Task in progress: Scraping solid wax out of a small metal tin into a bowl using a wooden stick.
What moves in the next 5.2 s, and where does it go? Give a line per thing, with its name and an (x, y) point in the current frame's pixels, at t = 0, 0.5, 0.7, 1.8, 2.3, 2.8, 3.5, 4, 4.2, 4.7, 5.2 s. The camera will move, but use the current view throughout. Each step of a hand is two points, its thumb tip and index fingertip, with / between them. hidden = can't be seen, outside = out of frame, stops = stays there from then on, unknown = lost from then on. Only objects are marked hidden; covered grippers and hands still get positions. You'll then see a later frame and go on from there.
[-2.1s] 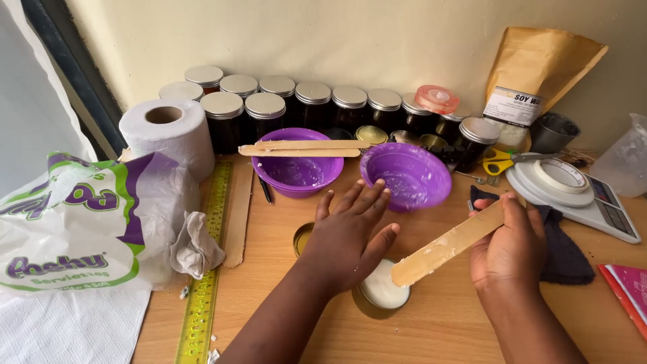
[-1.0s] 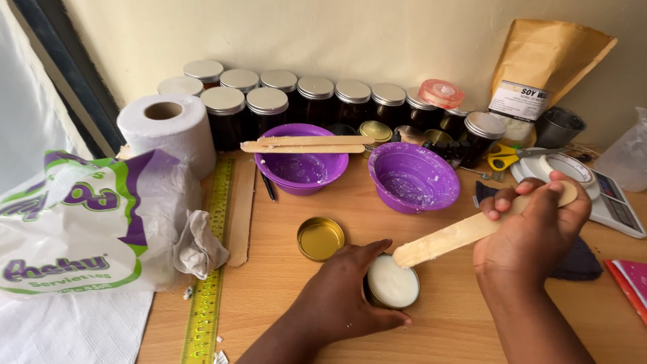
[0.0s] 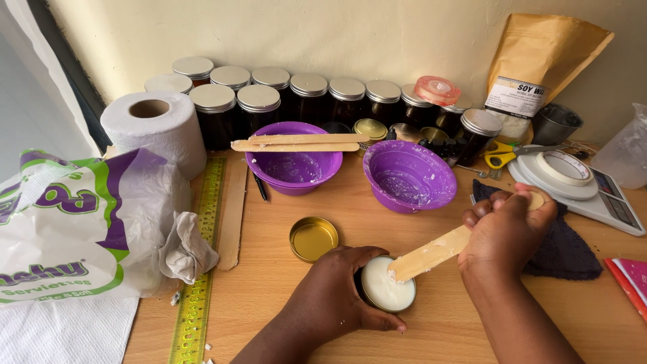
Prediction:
wide flat wooden stick: (461, 240) (488, 238) (493, 237) (465, 246) (453, 249) (493, 242) (468, 245) (459, 245) (491, 241) (507, 243) (505, 243)
left hand: (406, 333)/(397, 271) (403, 333)/(395, 270) (405, 332)/(394, 274) (406, 334)/(394, 271) (406, 335)/(395, 273) (404, 333)/(392, 264) (406, 334)/(396, 269) (406, 334)/(395, 275) (402, 330)/(392, 248) (401, 335)/(392, 261) (400, 335)/(392, 264)
right hand: (520, 202)/(521, 190) (547, 201)/(554, 185) (566, 198)/(570, 178) (519, 207)/(523, 194) (499, 215)/(503, 200) (565, 201)/(570, 183) (520, 211)/(526, 197) (503, 214)/(512, 198) (561, 196)/(567, 185) (593, 200)/(594, 185) (590, 200)/(594, 184)

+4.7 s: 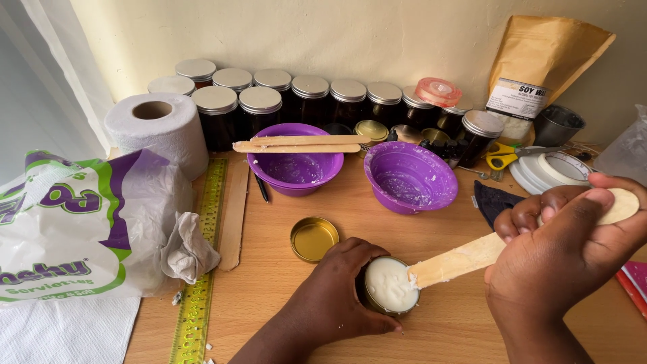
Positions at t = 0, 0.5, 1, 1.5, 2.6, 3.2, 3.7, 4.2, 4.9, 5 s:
wide flat wooden stick: (506, 245) (504, 245) (490, 242) (470, 245) (471, 243) (506, 242) (505, 242) (502, 240) (488, 242) (483, 243)
left hand: (401, 336)/(392, 263) (400, 336)/(392, 266) (401, 340)/(396, 270) (402, 340)/(399, 270) (390, 325)/(391, 261) (398, 324)/(383, 258) (398, 327)/(382, 259) stops
right hand: (592, 202)/(593, 187) (590, 202)/(593, 186) (557, 210)/(567, 192) (526, 215)/(531, 201) (526, 209)/(531, 196) (592, 199)/(591, 184) (588, 201)/(587, 183) (566, 206)/(576, 186) (546, 208)/(552, 193) (540, 207)/(546, 195)

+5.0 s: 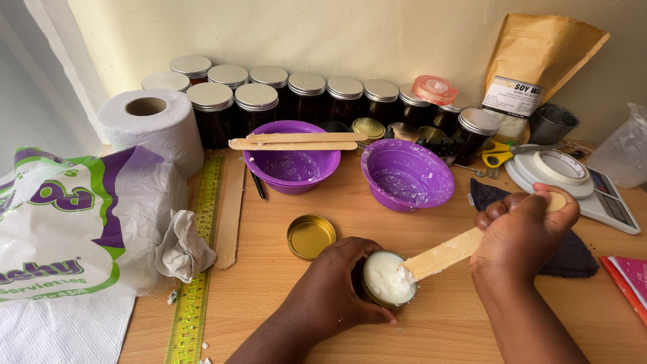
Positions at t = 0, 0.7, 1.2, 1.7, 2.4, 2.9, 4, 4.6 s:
wide flat wooden stick: (479, 239) (459, 243) (448, 244) (479, 237) (496, 238) (474, 237) (493, 237) (485, 236)
left hand: (396, 325)/(383, 257) (396, 328)/(387, 257) (395, 328)/(386, 256) (396, 330)/(380, 244) (395, 325)/(389, 267) (399, 331)/(396, 274) (400, 334)/(382, 243) (393, 330)/(393, 261)
right hand: (536, 203)/(541, 191) (508, 213)/(512, 200) (483, 225)/(494, 206) (546, 197)/(548, 188) (581, 203)/(580, 185) (534, 205)/(538, 192) (553, 209)/(567, 187) (553, 202)/(555, 187)

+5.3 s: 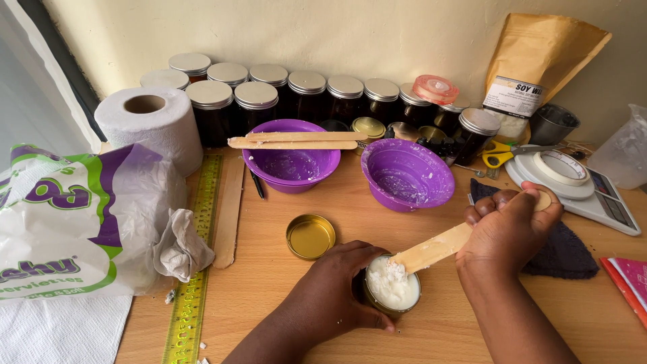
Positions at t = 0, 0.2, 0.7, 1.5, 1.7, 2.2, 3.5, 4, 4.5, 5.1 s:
wide flat wooden stick: (468, 234) (458, 235) (482, 233) (496, 239) (494, 238) (483, 234) (487, 232) (477, 237) (461, 243) (482, 235)
left hand: (398, 337)/(398, 269) (396, 341)/(399, 267) (391, 334)/(385, 239) (397, 333)/(381, 264) (398, 335)/(382, 267) (397, 335)/(384, 266) (396, 335)/(386, 264) (396, 338)/(389, 265) (397, 339)/(390, 265) (393, 334)/(385, 262)
right hand: (524, 198)/(526, 190) (511, 202)/(511, 192) (545, 195)/(547, 186) (577, 205)/(578, 187) (569, 202)/(571, 189) (553, 197)/(553, 183) (557, 187)/(558, 177) (536, 198)/(537, 189) (507, 211)/(512, 199) (554, 190)/(555, 181)

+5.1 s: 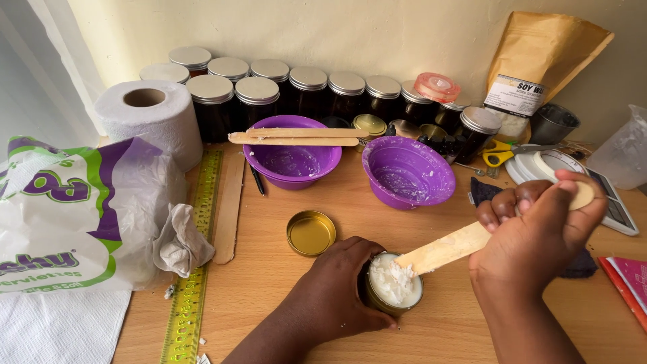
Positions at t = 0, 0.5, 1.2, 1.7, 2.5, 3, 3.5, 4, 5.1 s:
wide flat wooden stick: (485, 234) (479, 235) (511, 232) (514, 231) (515, 225) (523, 228) (518, 232) (500, 232) (473, 236)
left hand: (395, 332)/(387, 260) (393, 327)/(393, 257) (392, 324)/(391, 252) (395, 317)/(389, 256) (394, 314)/(386, 246) (397, 313)/(389, 254) (401, 315)/(395, 257) (404, 318)/(395, 256) (399, 316)/(388, 249)
right hand: (559, 189)/(561, 180) (556, 194)/(525, 182) (606, 184)/(580, 177) (619, 189)/(584, 180) (612, 188)/(578, 177) (617, 188)/(600, 178) (602, 191)/(588, 182) (561, 200)/(564, 188) (523, 212)/(523, 199)

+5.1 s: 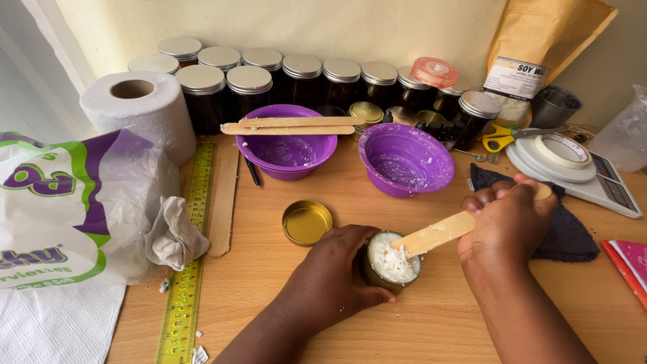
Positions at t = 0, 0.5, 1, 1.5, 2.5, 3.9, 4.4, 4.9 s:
small metal tin of white wax: (392, 261) (392, 261) (392, 261) (392, 261) (395, 261) (407, 133) (401, 139) (399, 135)
wide flat wooden stick: (470, 220) (514, 212) (513, 213) (496, 215) (515, 209) (522, 149) (507, 167) (505, 160)
left hand: (394, 302)/(382, 235) (390, 300)/(384, 230) (390, 298)/(387, 238) (392, 299)/(391, 241) (387, 298)/(384, 228) (388, 134)/(417, 103) (386, 133)/(423, 102) (381, 126)/(414, 100)
right hand: (520, 194)/(520, 180) (606, 164)/(592, 158) (598, 164)/(585, 156) (553, 181)/(557, 169) (599, 159)/(584, 158) (557, 143)/(533, 150) (531, 167)/(531, 170) (523, 161)/(530, 162)

